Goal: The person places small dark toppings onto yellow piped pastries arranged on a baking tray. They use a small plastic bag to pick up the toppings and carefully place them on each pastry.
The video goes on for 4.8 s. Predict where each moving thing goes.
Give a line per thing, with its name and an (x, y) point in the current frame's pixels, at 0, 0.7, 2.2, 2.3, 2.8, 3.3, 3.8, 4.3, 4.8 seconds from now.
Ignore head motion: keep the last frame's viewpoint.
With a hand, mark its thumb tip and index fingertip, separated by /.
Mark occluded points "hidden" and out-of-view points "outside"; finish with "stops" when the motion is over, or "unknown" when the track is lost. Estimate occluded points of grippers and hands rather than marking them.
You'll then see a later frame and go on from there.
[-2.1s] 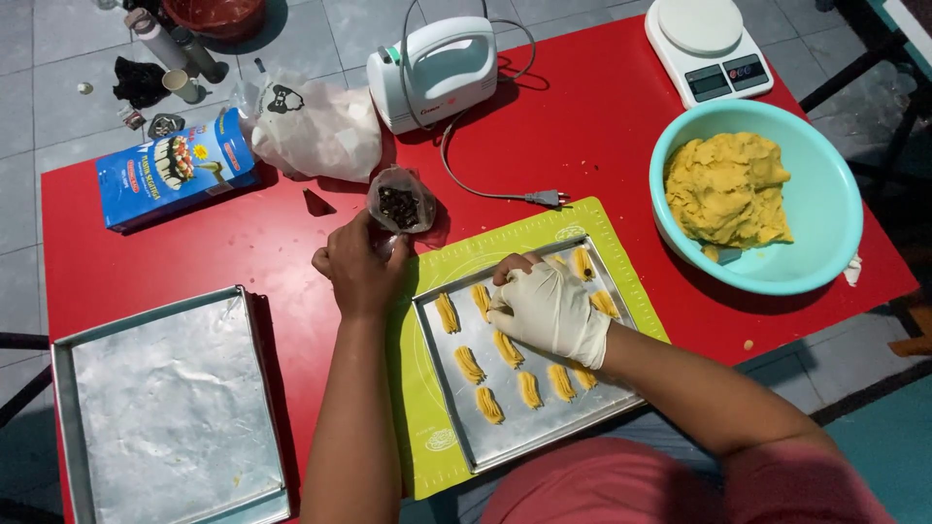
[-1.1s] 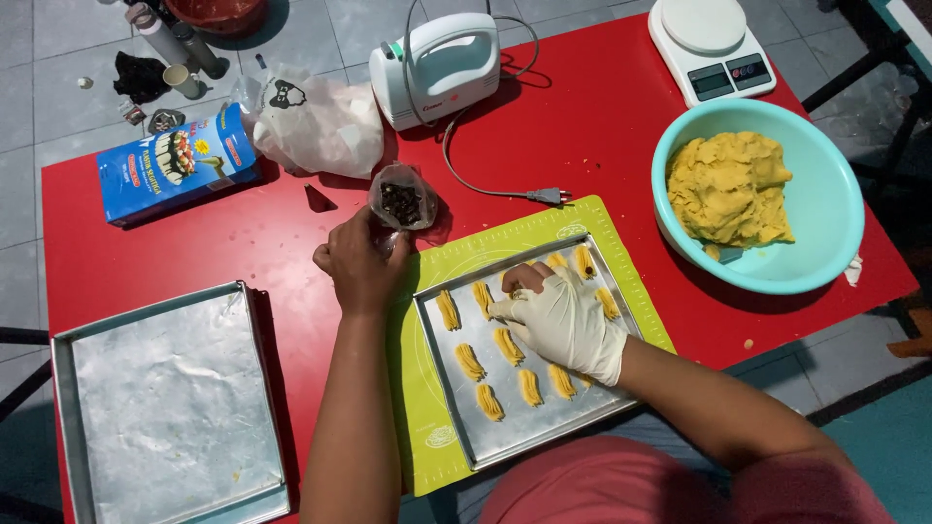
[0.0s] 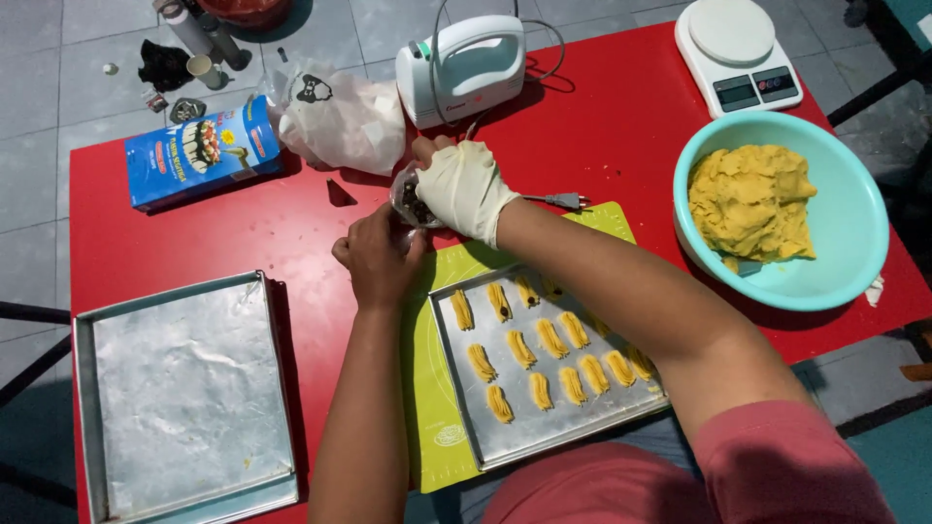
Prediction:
right hand: (417, 174)/(421, 162) (412, 191)/(429, 190) (467, 316)/(474, 289) (465, 318)/(471, 296) (462, 312)/(461, 290) (452, 317)/(453, 290) (470, 303)/(469, 294) (473, 310)/(476, 306) (462, 319)/(468, 316)

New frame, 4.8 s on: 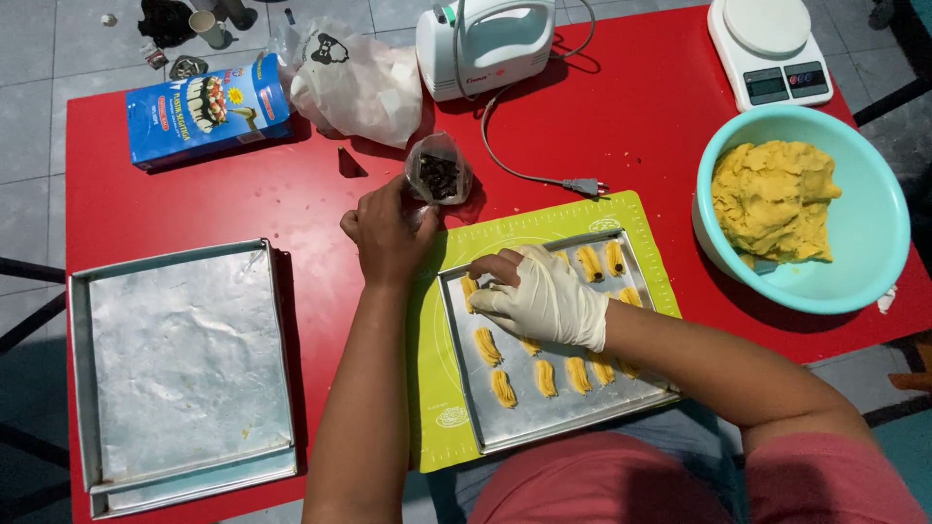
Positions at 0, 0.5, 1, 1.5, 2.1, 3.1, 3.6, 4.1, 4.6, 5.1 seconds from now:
right hand: (471, 302)/(478, 298) (483, 305)/(479, 303) (464, 188)/(449, 173) (422, 151)/(422, 129) (424, 160)/(421, 134) (449, 191)/(458, 183) (440, 185)/(448, 177) (440, 179)/(447, 181) (440, 179)/(443, 173) (443, 192)/(445, 181)

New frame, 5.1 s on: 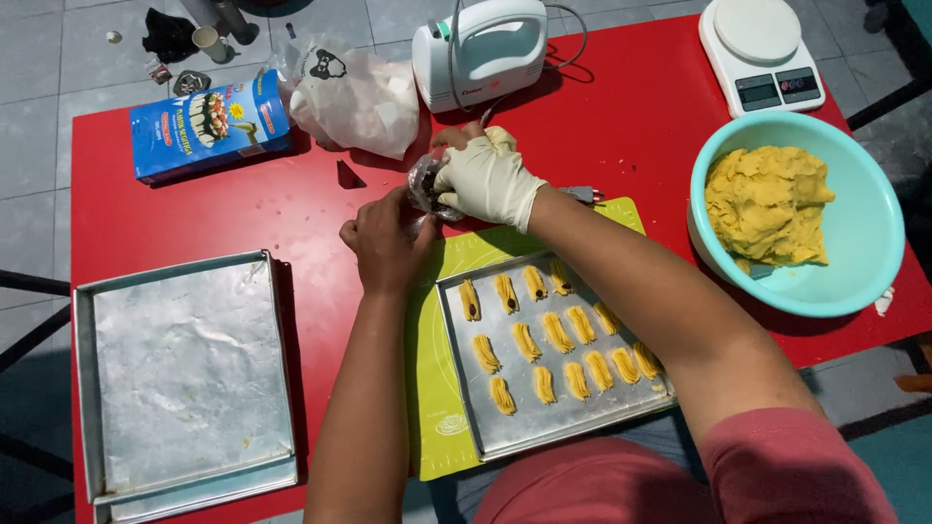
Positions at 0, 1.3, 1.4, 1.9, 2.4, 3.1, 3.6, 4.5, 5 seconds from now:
right hand: (441, 199)/(444, 189) (647, 320)/(651, 318) (646, 318)/(650, 317) (655, 328)/(659, 324) (655, 325)/(652, 320) (657, 317)/(654, 304) (485, 213)/(474, 201) (428, 186)/(431, 181) (425, 181)/(438, 177)

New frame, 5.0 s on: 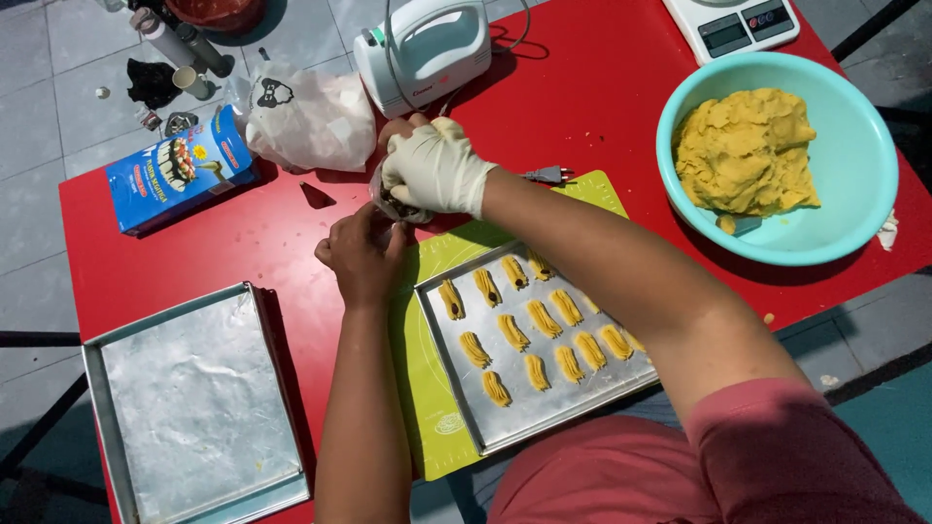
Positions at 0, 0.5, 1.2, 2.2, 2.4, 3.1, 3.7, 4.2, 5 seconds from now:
right hand: (389, 192)/(402, 186) (549, 251)/(549, 245) (608, 311)/(611, 303) (615, 318)/(610, 310) (615, 314)/(611, 308) (613, 285)/(610, 276) (419, 194)/(412, 187) (392, 194)/(394, 170) (397, 205)/(410, 198)

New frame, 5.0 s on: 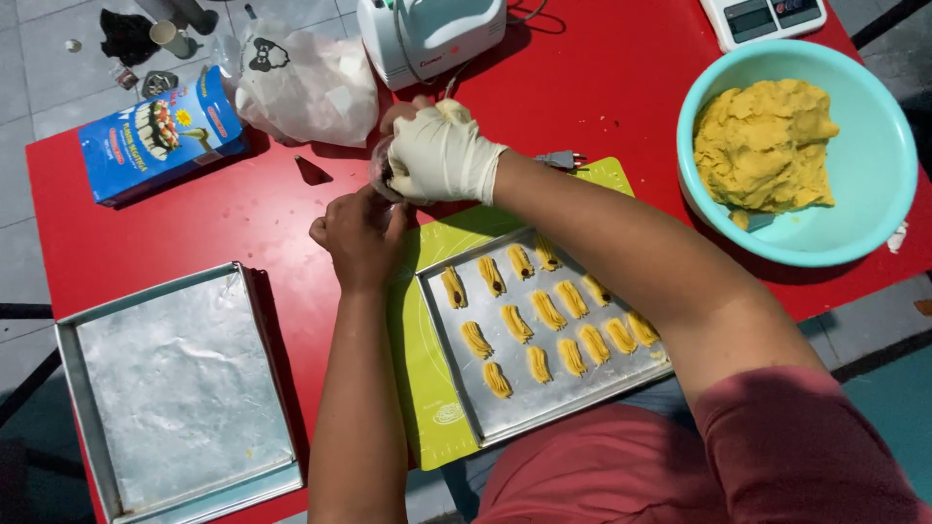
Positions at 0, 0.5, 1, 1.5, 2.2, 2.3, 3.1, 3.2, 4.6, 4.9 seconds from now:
right hand: (397, 185)/(410, 177) (567, 255)/(586, 261) (590, 310)/(592, 305) (588, 318)/(589, 304) (593, 325)/(580, 315) (592, 312)/(586, 306) (388, 148)/(389, 139) (393, 152)/(396, 139) (558, 305)/(560, 296) (543, 299)/(546, 294)

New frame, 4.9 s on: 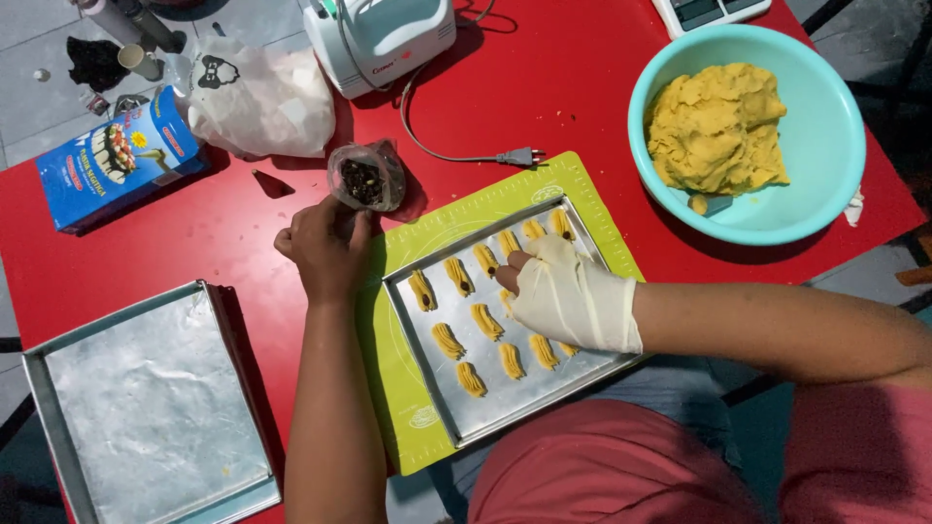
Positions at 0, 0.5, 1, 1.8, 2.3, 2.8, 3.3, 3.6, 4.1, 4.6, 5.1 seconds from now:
right hand: (513, 299)/(516, 294) (499, 301)/(507, 300) (533, 287)/(543, 275) (523, 325)/(526, 304) (531, 307)/(539, 306) (414, 180)/(396, 170) (344, 153)/(350, 147) (358, 153)/(372, 158) (368, 149)/(372, 157) (329, 162)/(333, 156) (448, 303)/(459, 311)

